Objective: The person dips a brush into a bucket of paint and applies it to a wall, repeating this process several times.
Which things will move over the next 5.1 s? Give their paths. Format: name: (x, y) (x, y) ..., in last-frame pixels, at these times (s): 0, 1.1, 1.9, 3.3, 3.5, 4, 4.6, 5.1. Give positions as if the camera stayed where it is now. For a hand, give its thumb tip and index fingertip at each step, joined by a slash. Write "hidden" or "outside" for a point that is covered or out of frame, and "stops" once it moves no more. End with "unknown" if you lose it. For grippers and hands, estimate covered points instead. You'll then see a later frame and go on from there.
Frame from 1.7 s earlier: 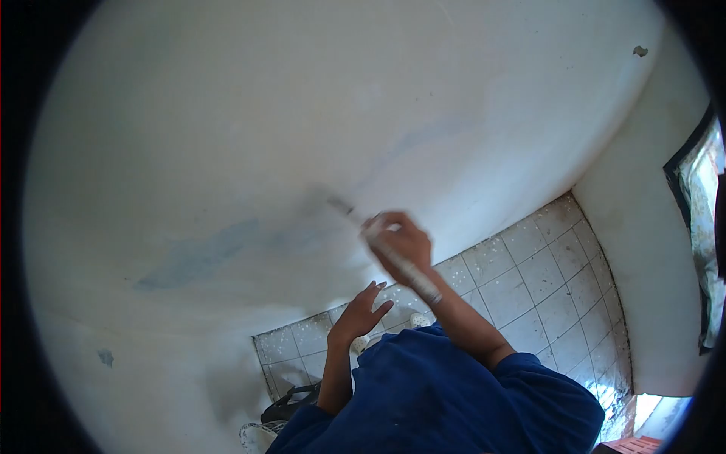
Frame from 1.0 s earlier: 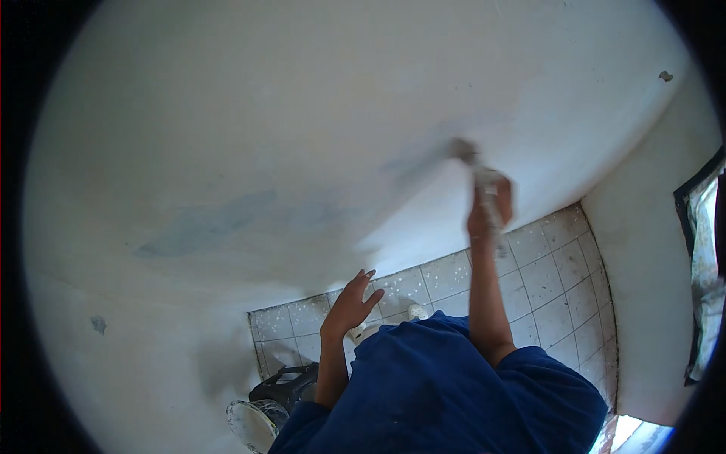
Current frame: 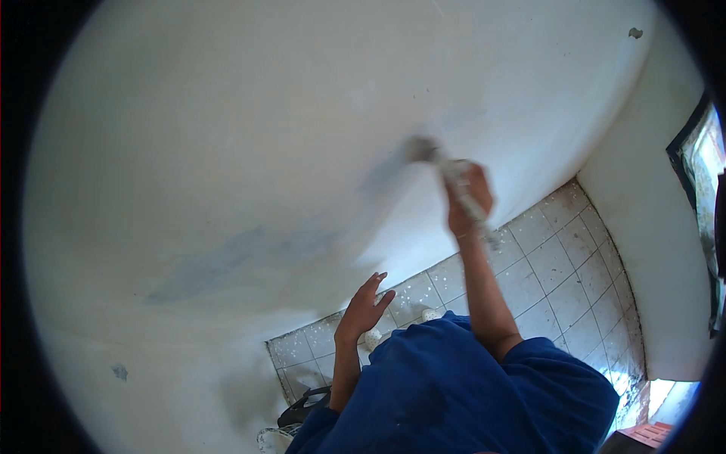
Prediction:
paint-stained flat paintbrush: (451, 179) (482, 172) (338, 264) (504, 240) (539, 258) (470, 396) (511, 438) (501, 448)
left hand: (393, 294)/(384, 277) (394, 303)/(382, 286) (400, 307)/(391, 288) (393, 328)/(382, 315) unknown
right hand: (441, 182)/(447, 173) (462, 171)/(466, 166) (349, 260)/(351, 241) (509, 239)/(511, 229) (541, 259)/(544, 247) (473, 400)/(480, 382) (515, 443)/(514, 425) (508, 448)/(504, 441)

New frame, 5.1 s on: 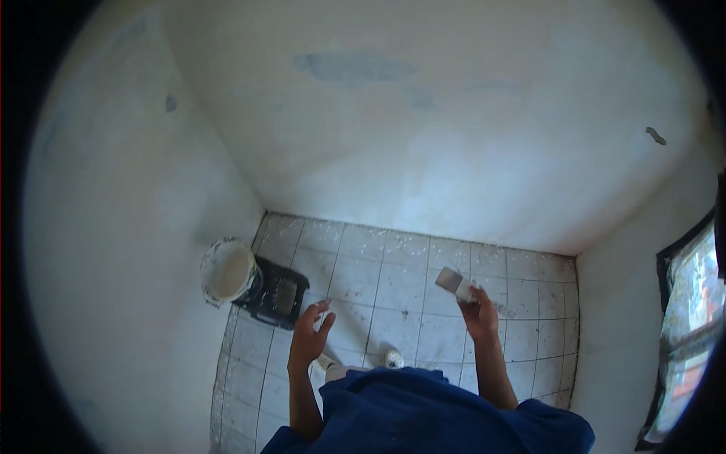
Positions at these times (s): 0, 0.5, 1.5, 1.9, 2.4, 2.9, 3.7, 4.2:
paint-stained flat paintbrush: (467, 292) (317, 282) (235, 277) (228, 263) (227, 232) (401, 221) (477, 207) (497, 179)
left hand: (333, 316)/(329, 304) (232, 339)/(227, 328) (232, 295)/(221, 294) (232, 301)/(222, 296) (228, 299)/(228, 294) (285, 256)/(287, 249) (386, 188)/(388, 186) (443, 164)/(442, 162)
right hand: (475, 289)/(472, 285) (315, 277)/(321, 271) (233, 281)/(233, 278) (224, 263)/(227, 261) (227, 228)/(228, 227) (401, 219)/(408, 215) (480, 204)/(484, 207) (500, 175)/(503, 179)

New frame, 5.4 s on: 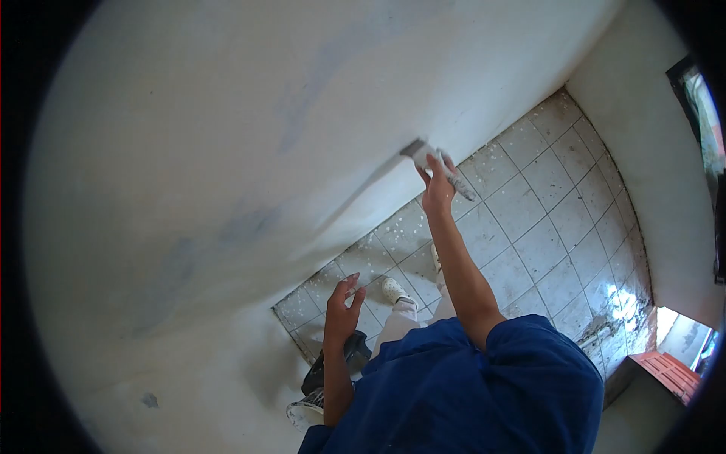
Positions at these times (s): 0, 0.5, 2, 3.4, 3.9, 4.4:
paint-stained flat paintbrush: (434, 166) (424, 191) (377, 190) (381, 232) (351, 228) (316, 241)
left hand: (364, 289)/(358, 277) (355, 291)/(350, 278) (335, 311)/(329, 297) (325, 318)/(319, 304) (319, 321)/(315, 308) (315, 325)/(311, 313)
right hand: (433, 160)/(440, 153) (420, 180)/(428, 176) (371, 191)/(385, 174) (371, 224)/(382, 218) (345, 224)/(358, 215) (314, 244)/(326, 228)

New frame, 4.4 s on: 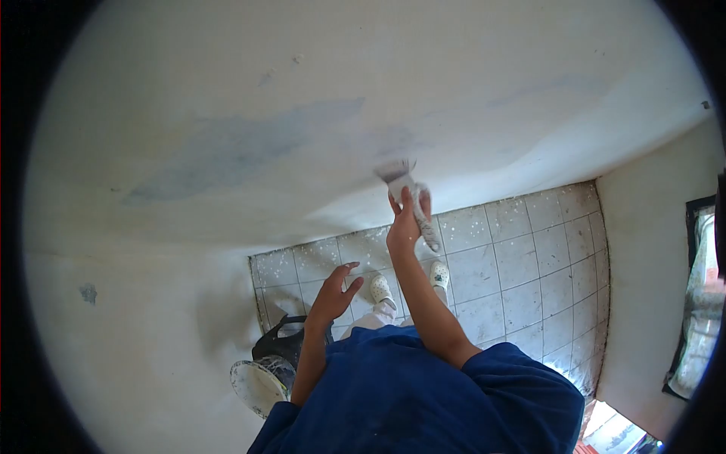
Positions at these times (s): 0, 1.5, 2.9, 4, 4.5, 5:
paint-stained flat paintbrush: (408, 197) (517, 183) (593, 118) (623, 112) (631, 122) (583, 142)
left hand: (361, 280)/(356, 266) (414, 256)/(407, 239) (400, 268)/(390, 251) (414, 261)/(404, 244) (421, 259)/(410, 242) (428, 258)/(417, 241)
right hand: (408, 198)/(421, 190) (520, 178)/(523, 176) (597, 121)/(596, 108) (631, 112)/(624, 102) (639, 121)/(630, 111) (592, 140)/(587, 134)

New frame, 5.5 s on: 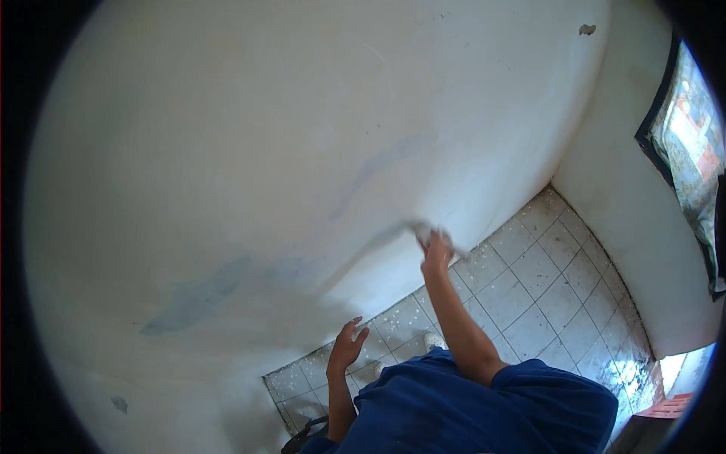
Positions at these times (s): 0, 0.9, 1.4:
paint-stained flat paintbrush: (433, 237) (437, 144) (419, 147)
right hand: (433, 225)/(439, 223) (446, 145)/(448, 135) (420, 150)/(425, 139)

